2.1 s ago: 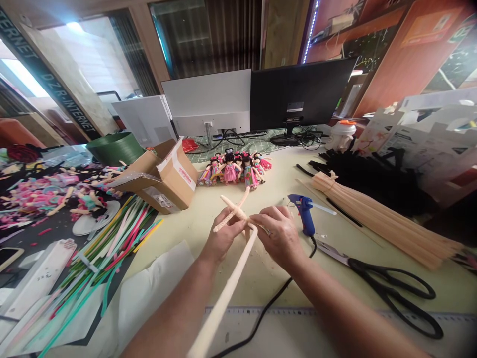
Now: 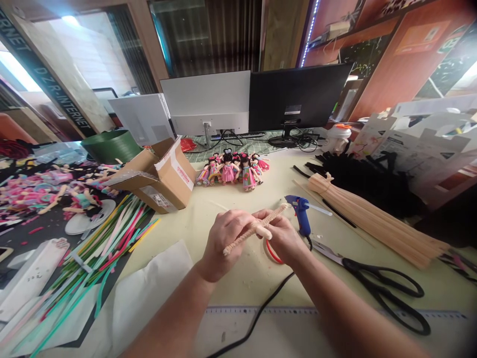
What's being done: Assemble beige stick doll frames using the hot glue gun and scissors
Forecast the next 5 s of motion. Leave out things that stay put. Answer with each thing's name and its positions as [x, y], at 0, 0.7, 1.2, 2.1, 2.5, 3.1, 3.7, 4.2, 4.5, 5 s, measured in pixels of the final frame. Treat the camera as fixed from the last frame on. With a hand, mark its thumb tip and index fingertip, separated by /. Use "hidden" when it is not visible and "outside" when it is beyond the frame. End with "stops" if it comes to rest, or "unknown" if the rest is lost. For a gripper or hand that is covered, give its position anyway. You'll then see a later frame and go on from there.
beige pipe-cleaner doll frame: [258, 228] [275, 197] [270, 202] [247, 213] [247, 215] [248, 217] [244, 220] stops
left hand: [250, 229]/[257, 222] [278, 211]/[275, 207] [278, 214]/[271, 209] [255, 217]/[248, 218] [255, 220]/[249, 217] [255, 223]/[252, 219] [256, 217]/[257, 217] [250, 215]/[250, 216] [253, 216]/[258, 215] [247, 216]/[259, 214]
right hand: [253, 224]/[252, 224] [273, 212]/[270, 221] [271, 213]/[271, 227] [255, 224]/[255, 226] [256, 221]/[262, 225] [258, 222]/[266, 232] [261, 221]/[260, 228] [255, 221]/[253, 228] [255, 219]/[259, 228] [255, 223]/[257, 233]

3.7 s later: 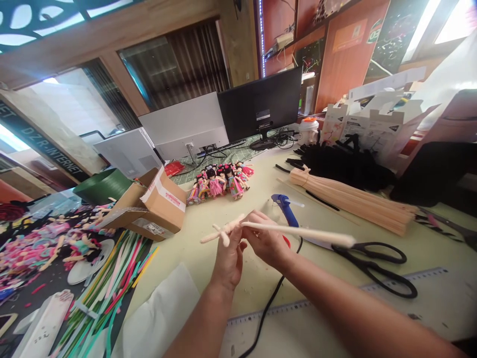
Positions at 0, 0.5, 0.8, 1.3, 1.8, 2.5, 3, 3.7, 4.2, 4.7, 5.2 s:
left hand: [238, 225]/[241, 224] [233, 224]/[234, 224] [234, 225]/[239, 222] [228, 226]/[239, 221] [231, 223]/[237, 235] [238, 231]/[238, 237] [237, 234]/[238, 239] [232, 222]/[235, 227] [232, 224]/[234, 226] [229, 225]/[235, 227] [223, 220]/[238, 214]

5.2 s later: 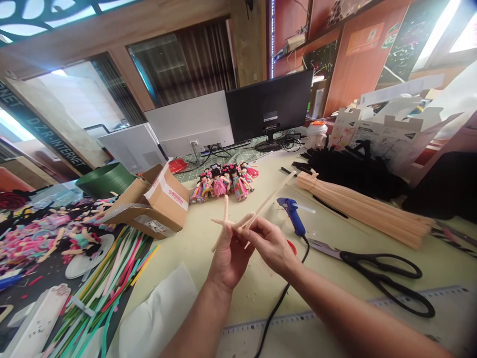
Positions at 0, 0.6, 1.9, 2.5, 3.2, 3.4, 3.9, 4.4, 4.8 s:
beige pipe-cleaner doll frame: [234, 226] [235, 229] [235, 225] [229, 230] [228, 231] [239, 215] [236, 233] [231, 231] [232, 231]
left hand: [229, 222]/[245, 216] [230, 223]/[240, 234] [242, 232]/[241, 234] [240, 227]/[239, 236] [244, 232]/[241, 228] [231, 224]/[229, 227] [236, 226]/[239, 239] [242, 235]/[240, 241] [242, 234]/[240, 242]
right hand: [241, 230]/[245, 236] [242, 233]/[249, 238] [247, 230]/[255, 236] [247, 232]/[253, 242] [247, 230]/[255, 238] [255, 218]/[260, 226] [248, 232]/[247, 241] [246, 231]/[252, 238] [246, 233]/[256, 237]

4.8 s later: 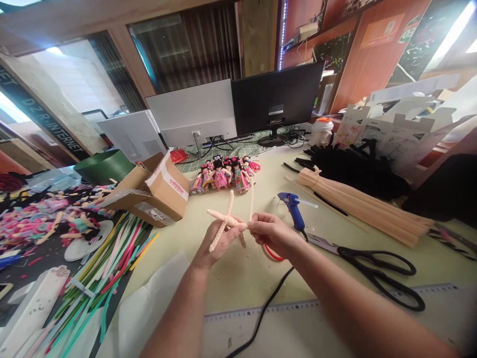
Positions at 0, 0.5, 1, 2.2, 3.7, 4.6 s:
beige pipe-cleaner doll frame: [233, 222] [230, 222] [230, 222] [240, 207] [228, 221] [230, 222]
left hand: [244, 225]/[241, 233] [242, 216]/[242, 226] [245, 220]/[246, 228] [261, 241]/[262, 246] [243, 221]/[249, 224] [245, 221]/[246, 229]
right hand: [248, 224]/[257, 229] [249, 224]/[251, 233] [248, 222]/[255, 228] [257, 210]/[262, 216] [250, 224]/[246, 219] [251, 222]/[246, 224]

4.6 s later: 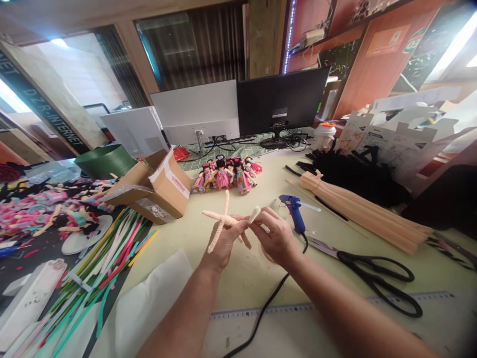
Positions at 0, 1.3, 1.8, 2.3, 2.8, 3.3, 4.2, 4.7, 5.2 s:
beige pipe-cleaner doll frame: [233, 222] [213, 214] [215, 212] [223, 215] stops
blue hot glue gun: [293, 209] [295, 207] [287, 198] [277, 218] stops
left hand: [247, 222]/[248, 230] [223, 210]/[225, 211] [223, 211]/[226, 212] [232, 216]/[234, 216] [233, 216]/[237, 224] stops
right hand: [253, 222]/[249, 225] [292, 215]/[297, 215] [277, 208]/[273, 204] [263, 226]/[269, 227] [259, 230]/[272, 232] [260, 230]/[274, 232] [260, 229]/[277, 231] stops

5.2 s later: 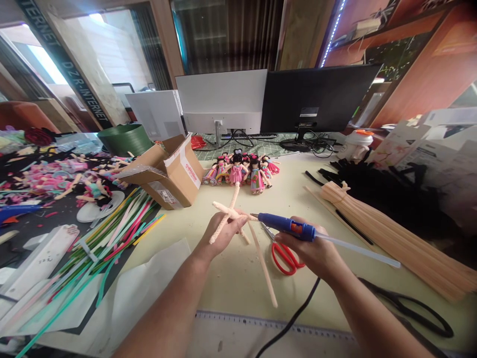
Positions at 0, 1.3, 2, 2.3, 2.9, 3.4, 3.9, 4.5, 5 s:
beige pipe-cleaner doll frame: [236, 215] [239, 220] [246, 225] [249, 227] [252, 230] [255, 235] [252, 229] stops
blue hot glue gun: [290, 228] [306, 220] stops
left hand: [246, 216]/[249, 222] [254, 224]/[250, 231] [262, 231]/[256, 243] [265, 234]/[267, 241] [265, 235]/[264, 245] [265, 238]/[265, 240] [263, 235]/[262, 246] [263, 234]/[257, 246] [262, 236]/[259, 240]
right hand: [275, 233]/[291, 240] [263, 242]/[254, 239] [271, 225]/[275, 233] [273, 219]/[277, 228] [269, 218]/[276, 228] [266, 224]/[272, 231] [269, 222]/[275, 234] [264, 228]/[273, 237] [263, 228]/[271, 237]

